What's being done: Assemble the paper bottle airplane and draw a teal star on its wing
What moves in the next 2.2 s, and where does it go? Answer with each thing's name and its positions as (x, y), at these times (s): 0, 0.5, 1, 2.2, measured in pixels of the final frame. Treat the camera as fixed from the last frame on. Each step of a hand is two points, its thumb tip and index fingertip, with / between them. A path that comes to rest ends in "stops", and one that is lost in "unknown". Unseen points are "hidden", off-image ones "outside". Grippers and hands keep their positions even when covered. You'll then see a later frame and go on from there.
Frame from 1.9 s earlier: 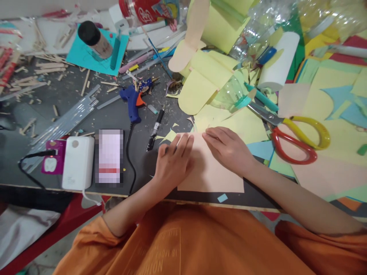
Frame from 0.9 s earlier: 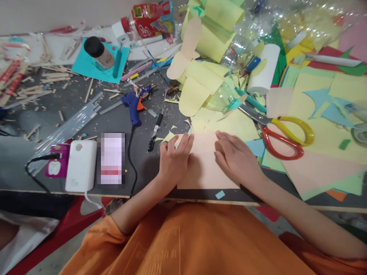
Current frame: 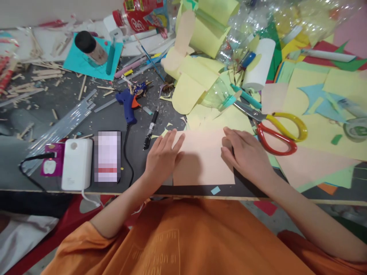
peach paper sheet: (204, 157) (204, 158) (207, 159) (182, 63)
left hand: (181, 149)/(183, 135) (175, 147)/(176, 136) (177, 139)/(176, 138) (172, 119)/(172, 122)
right hand: (224, 146)/(220, 133) (226, 133)/(219, 133) (214, 129)/(215, 134) (268, 138)/(265, 122)

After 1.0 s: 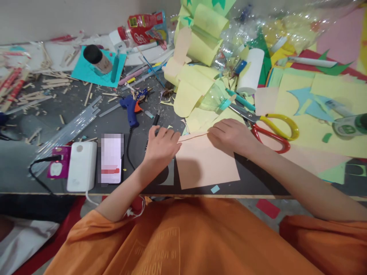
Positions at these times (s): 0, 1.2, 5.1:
peach paper sheet: (206, 160) (180, 71) (196, 82)
red and yellow scissors: (257, 121) (259, 125) (210, 158)
left hand: (177, 141)/(176, 140) (172, 122)/(172, 124) (186, 127)/(177, 113)
right hand: (212, 131)/(213, 135) (263, 137)/(260, 123) (215, 159)/(206, 170)

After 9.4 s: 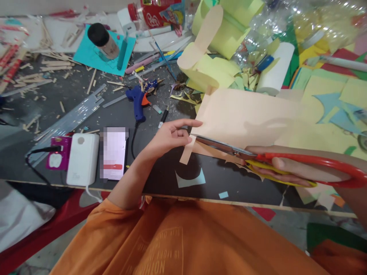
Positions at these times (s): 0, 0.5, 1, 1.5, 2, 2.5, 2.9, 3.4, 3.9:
peach paper sheet: (244, 124) (240, 130) (229, 137) stops
red and yellow scissors: hidden hidden (259, 153) (258, 155) (258, 126) stops
small peach paper strip: (188, 150) (189, 148) (189, 163) (187, 153) (191, 144) (189, 118) (195, 133) (196, 130) (190, 125)
left hand: (194, 143)/(201, 128) (192, 141)/(199, 127) (189, 155)/(204, 148) (187, 147)/(197, 139) (193, 135)/(196, 125) (183, 119)/(174, 112) (187, 125)/(179, 112) (201, 130)/(194, 136) (197, 129)/(189, 133)

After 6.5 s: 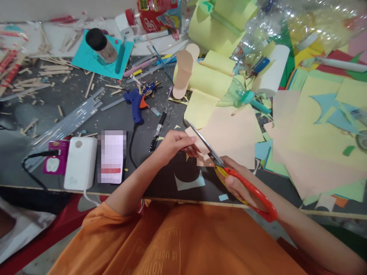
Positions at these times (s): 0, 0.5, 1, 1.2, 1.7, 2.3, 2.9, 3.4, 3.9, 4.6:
red and yellow scissors: (253, 149) (265, 144) (269, 139) stops
small peach paper strip: (197, 141) (180, 125) (183, 131) (193, 138) (194, 130) (189, 126) (200, 139) (233, 114) (234, 119) (241, 94)
yellow paper-covered bottle airplane: (210, 81) (210, 81) (210, 81) (210, 81) (210, 81) (209, 100) (211, 100) (210, 89) (208, 94) (205, 102)
left hand: (206, 139)/(195, 153) (191, 128)/(180, 128) (196, 132)/(189, 136) (198, 140)/(193, 145) (191, 130)/(186, 138) (180, 122)/(177, 135) (197, 134)/(194, 143) (173, 116)/(170, 101) (172, 120)/(166, 97) (179, 125)/(179, 103)

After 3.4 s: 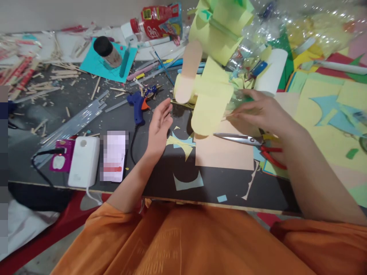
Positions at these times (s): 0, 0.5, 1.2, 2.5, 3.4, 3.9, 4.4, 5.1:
small peach paper strip: (232, 116) (233, 121) (238, 96) (237, 93) stops
yellow paper-covered bottle airplane: (209, 92) (207, 97) (204, 104) (204, 102) (206, 99) stops
blue hot glue gun: (137, 102) (137, 102) (137, 102) (137, 102) (162, 106) (180, 107) (180, 106) (171, 105)
left hand: (172, 117)/(170, 103) (171, 121)/(166, 100) (178, 126)/(179, 105) (144, 110)/(132, 116) (176, 120)/(173, 128) (189, 117)/(183, 127) (185, 121)/(181, 126) (176, 119)/(172, 125)
right hand: (234, 115)/(229, 118) (235, 119)/(231, 124) (244, 99)/(236, 103) (223, 117)/(224, 97) stops

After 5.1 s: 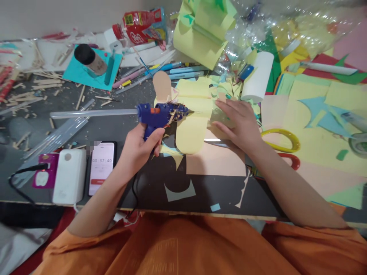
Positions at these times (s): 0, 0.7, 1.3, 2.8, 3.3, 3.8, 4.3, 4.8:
small peach paper strip: (222, 98) (222, 98) (225, 95) (229, 96) (193, 101) (190, 111) stops
blue hot glue gun: (155, 116) (144, 116) (111, 109) (116, 115) stops
left hand: (162, 130)/(158, 136) (153, 131)/(149, 137) (118, 118)/(114, 114) (176, 133)/(180, 115) (179, 134)/(179, 113) (179, 134)/(179, 113) (181, 136)/(184, 114) (184, 138)/(184, 114)
right hand: (213, 123)/(210, 102) (212, 123)/(210, 102) (213, 122)/(212, 103) (225, 94)/(231, 96) (196, 101)/(198, 101) (191, 110)/(195, 107) (194, 109)/(193, 108) (189, 105)/(195, 105)

